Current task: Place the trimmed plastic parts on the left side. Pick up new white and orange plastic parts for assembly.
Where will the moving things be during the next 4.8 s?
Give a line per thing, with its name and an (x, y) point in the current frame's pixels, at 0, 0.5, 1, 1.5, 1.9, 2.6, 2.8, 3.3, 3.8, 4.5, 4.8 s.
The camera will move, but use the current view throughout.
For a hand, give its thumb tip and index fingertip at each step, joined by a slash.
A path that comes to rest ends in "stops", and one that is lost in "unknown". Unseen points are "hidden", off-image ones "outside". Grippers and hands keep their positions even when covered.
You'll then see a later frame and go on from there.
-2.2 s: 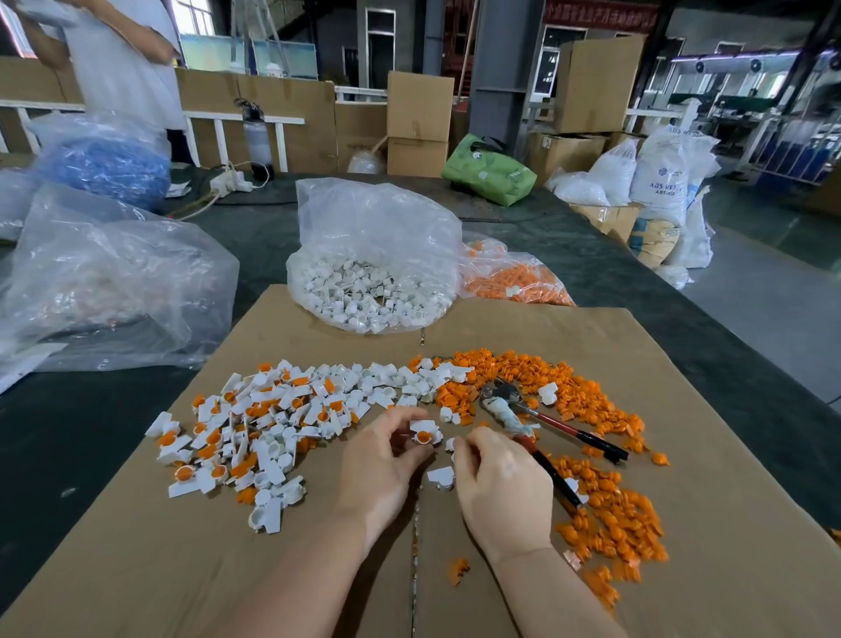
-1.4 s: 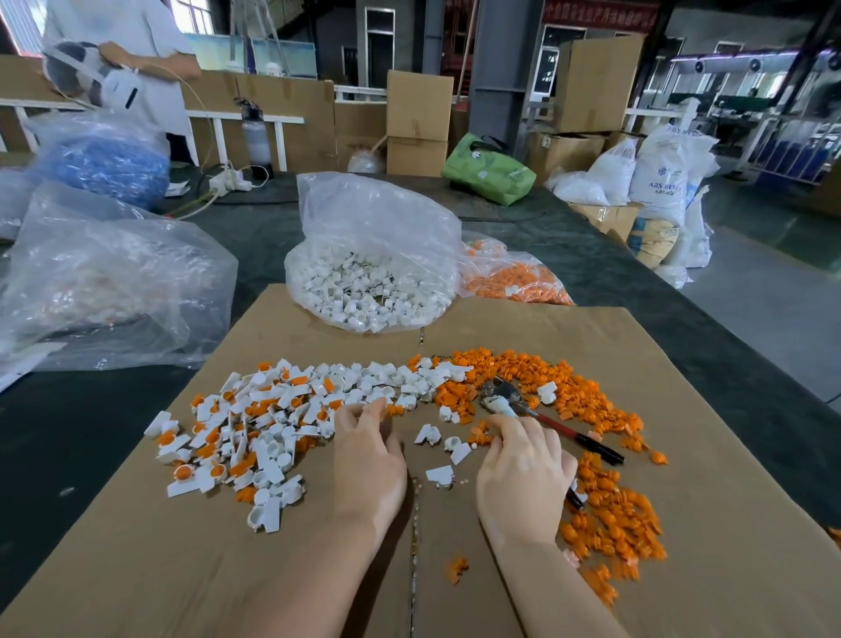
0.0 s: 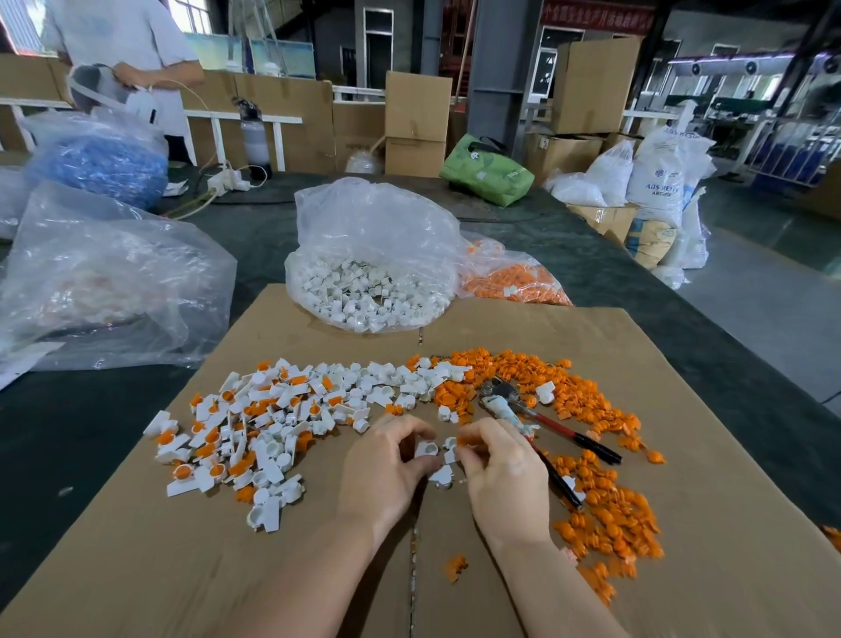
red and black handled pliers: (534, 430) (534, 430) (534, 430) (534, 430) (534, 430) (534, 430) (534, 430) (534, 430) (534, 430) (528, 422) (513, 415)
white plastic part: (426, 449) (426, 438) (431, 435) (435, 435) (430, 433) (429, 434) (429, 434) (428, 433) (427, 434) (423, 424) (414, 406)
orange plastic insert: hidden (444, 439) (442, 436) (443, 439) (437, 441) (435, 441) (435, 441) (438, 441) (435, 441) (431, 428) (420, 410)
left hand: (444, 454)/(439, 433) (431, 437)/(432, 421) (438, 436)/(437, 436) (437, 438)/(435, 440) (427, 434)/(432, 438) (428, 431)/(431, 433) (429, 432)/(433, 434) (434, 434)/(432, 433) (433, 433)/(430, 433) (424, 419)/(420, 428) (414, 407)/(414, 417)
right hand: (461, 450)/(460, 446) (450, 443)/(444, 440) (449, 437)/(445, 435) (444, 447)/(458, 461) (431, 449)/(440, 453) (437, 447)/(431, 426) (437, 446)/(431, 426) (438, 448)/(429, 428) (435, 451)/(438, 420) (513, 436)/(546, 420) (500, 415)/(524, 404)

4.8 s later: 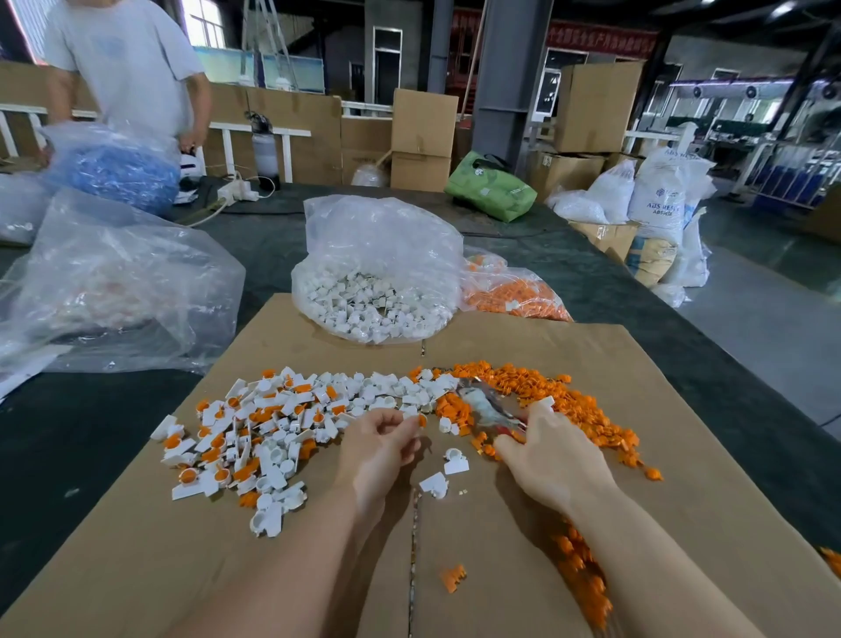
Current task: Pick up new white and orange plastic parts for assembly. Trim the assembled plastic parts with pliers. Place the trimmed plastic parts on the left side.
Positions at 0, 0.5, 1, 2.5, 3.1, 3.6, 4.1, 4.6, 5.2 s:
red and black handled pliers: (513, 428) (467, 446) (476, 446) (536, 443) stops
white plastic part: (415, 417) (407, 405) (414, 402) (427, 446) (431, 448) (431, 445) (427, 444) (428, 448) hidden
orange plastic insert: (422, 421) (410, 404) (418, 400) (430, 456) (429, 457) (430, 453) (426, 451) (429, 453) hidden
left hand: (416, 418)/(416, 427) (405, 406)/(403, 407) (414, 402)/(413, 403) (420, 446)/(435, 426) (441, 458)/(445, 431) (439, 456)/(442, 429) (432, 457)/(432, 432) (435, 452)/(445, 434) (387, 434)/(375, 393)
right hand: (500, 428)/(524, 417) (460, 451)/(477, 463) (480, 476)/(471, 466) (441, 461)/(439, 460) (438, 463)/(437, 459) (453, 444)/(448, 441) (460, 444)/(457, 438) (448, 452)/(447, 450) (486, 469)/(488, 442)

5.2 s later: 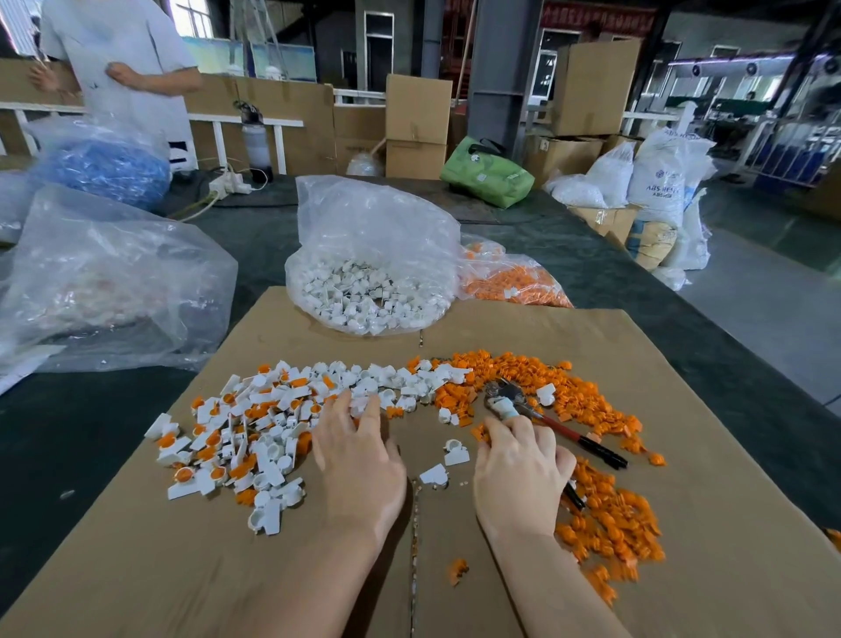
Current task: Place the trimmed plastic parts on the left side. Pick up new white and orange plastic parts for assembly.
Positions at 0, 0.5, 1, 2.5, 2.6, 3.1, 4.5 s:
white plastic part: (435, 475) (432, 462) (429, 450) (440, 434) (442, 436) (435, 434) (435, 432)
left hand: (386, 426)/(372, 386) (461, 461)/(446, 463) (446, 449)/(437, 443) (438, 435)/(448, 430) (441, 437)/(454, 433) (428, 434)/(441, 416) (434, 428)/(440, 418)
right hand: (487, 459)/(488, 432) (492, 443)/(483, 425) (475, 444)/(474, 430) (446, 443)/(459, 461) (448, 446)/(461, 462) (439, 450)/(441, 416) (504, 419)/(532, 390)

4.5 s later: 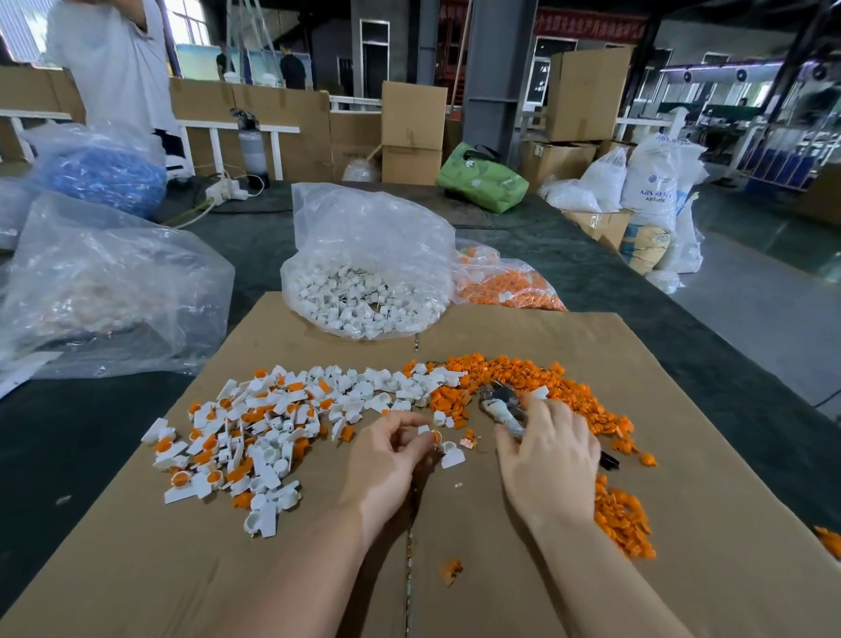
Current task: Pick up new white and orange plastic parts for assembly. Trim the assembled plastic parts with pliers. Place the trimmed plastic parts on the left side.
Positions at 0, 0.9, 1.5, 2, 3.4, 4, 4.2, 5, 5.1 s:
red and black handled pliers: (520, 424) (463, 435) (458, 436) (492, 437) (524, 432) stops
white plastic part: (430, 434) (406, 395) (403, 397) (402, 410) (425, 442) (429, 449) (430, 450) (423, 443) (421, 438)
orange plastic insert: (435, 438) (410, 398) (407, 400) (404, 417) (426, 452) hidden hidden (424, 450) (421, 444)
left hand: (429, 430)/(435, 421) (405, 395)/(404, 387) (402, 399)/(400, 390) (395, 411)/(398, 397) (436, 452)/(440, 423) (442, 455)/(442, 427) (441, 457)/(442, 431) (436, 451)/(438, 423) (429, 444)/(429, 418)
right hand: (498, 421)/(526, 392) (454, 440)/(465, 459) (447, 441)/(459, 453) (467, 437)/(493, 430) (435, 459)/(432, 450) (437, 463)/(445, 463) (438, 465)/(447, 465) (434, 454)/(430, 444) (448, 444)/(446, 433)

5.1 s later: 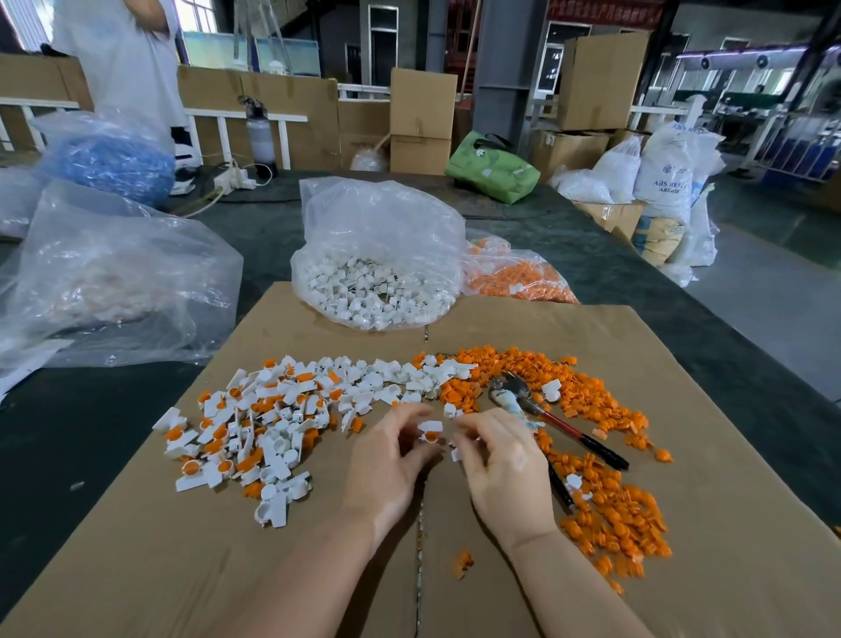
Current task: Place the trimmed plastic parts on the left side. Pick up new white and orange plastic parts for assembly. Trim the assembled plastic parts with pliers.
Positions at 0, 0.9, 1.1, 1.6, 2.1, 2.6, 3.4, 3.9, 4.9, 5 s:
red and black handled pliers: (537, 429) (537, 429) (537, 429) (537, 429) (537, 429) (537, 429) (537, 429) (537, 429) (492, 415) (480, 428)
white plastic part: (455, 453) (455, 453) (455, 453) (440, 427) (438, 429) (441, 433) (437, 429) (436, 427) (424, 403) (421, 397)
orange plastic insert: hidden hidden hidden (470, 422) (453, 428) (449, 437) (445, 433) (447, 431) (431, 404) (429, 398)
left hand: (439, 437)/(440, 410) (446, 429)/(446, 400) (477, 447)/(466, 419) (435, 428)/(438, 405) (438, 422)/(444, 420) (444, 434)/(442, 429) (438, 429)/(446, 416) (445, 426)/(444, 418) (433, 404)/(427, 397) (429, 398)/(426, 391)
right hand: (459, 437)/(457, 425) (482, 437)/(473, 413) (486, 437)/(475, 419) (469, 437)/(466, 415) (459, 429)/(458, 428) (452, 440)/(466, 453) (449, 438)/(439, 415) (450, 442)/(437, 416) (481, 415)/(491, 436) (472, 429)/(489, 454)

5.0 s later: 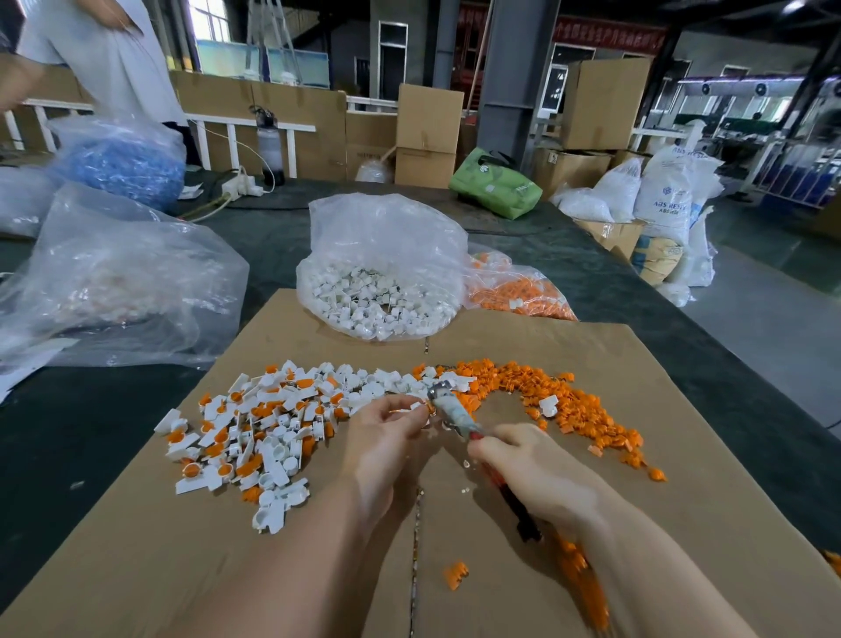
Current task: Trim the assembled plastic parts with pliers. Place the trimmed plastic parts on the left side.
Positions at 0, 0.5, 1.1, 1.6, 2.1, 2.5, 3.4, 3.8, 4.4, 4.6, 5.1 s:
red and black handled pliers: (478, 441) (472, 456) (477, 454) (482, 456) (481, 459) (482, 462) (482, 458) (484, 459) (501, 448) (522, 441) (532, 439)
white plastic part: (420, 408) (413, 409) (415, 405) (417, 406) (418, 408) (421, 407) (419, 402) (421, 401) (410, 414) (421, 434) (435, 441)
orange plastic insert: (428, 409) (420, 409) (424, 408) (427, 406) hidden hidden hidden hidden (414, 424) (424, 443) (436, 452)
left hand: (429, 409)/(425, 402) (414, 409)/(413, 405) (419, 406)/(420, 403) (421, 410)/(420, 405) (424, 413)/(422, 408) (425, 410)/(424, 403) (423, 401)/(420, 393) (425, 400)/(421, 393) (408, 417)/(410, 407) (414, 425)/(424, 410) (430, 437)/(441, 428)
right hand: (470, 441)/(486, 467) (478, 493)/(462, 486) (470, 486)/(483, 471) (478, 502)/(470, 478) (486, 492)/(489, 466) (486, 500)/(489, 473) (479, 501)/(484, 474) (483, 507)/(472, 471) (483, 475)/(501, 442) (500, 451)/(531, 420) (443, 458)/(442, 454)

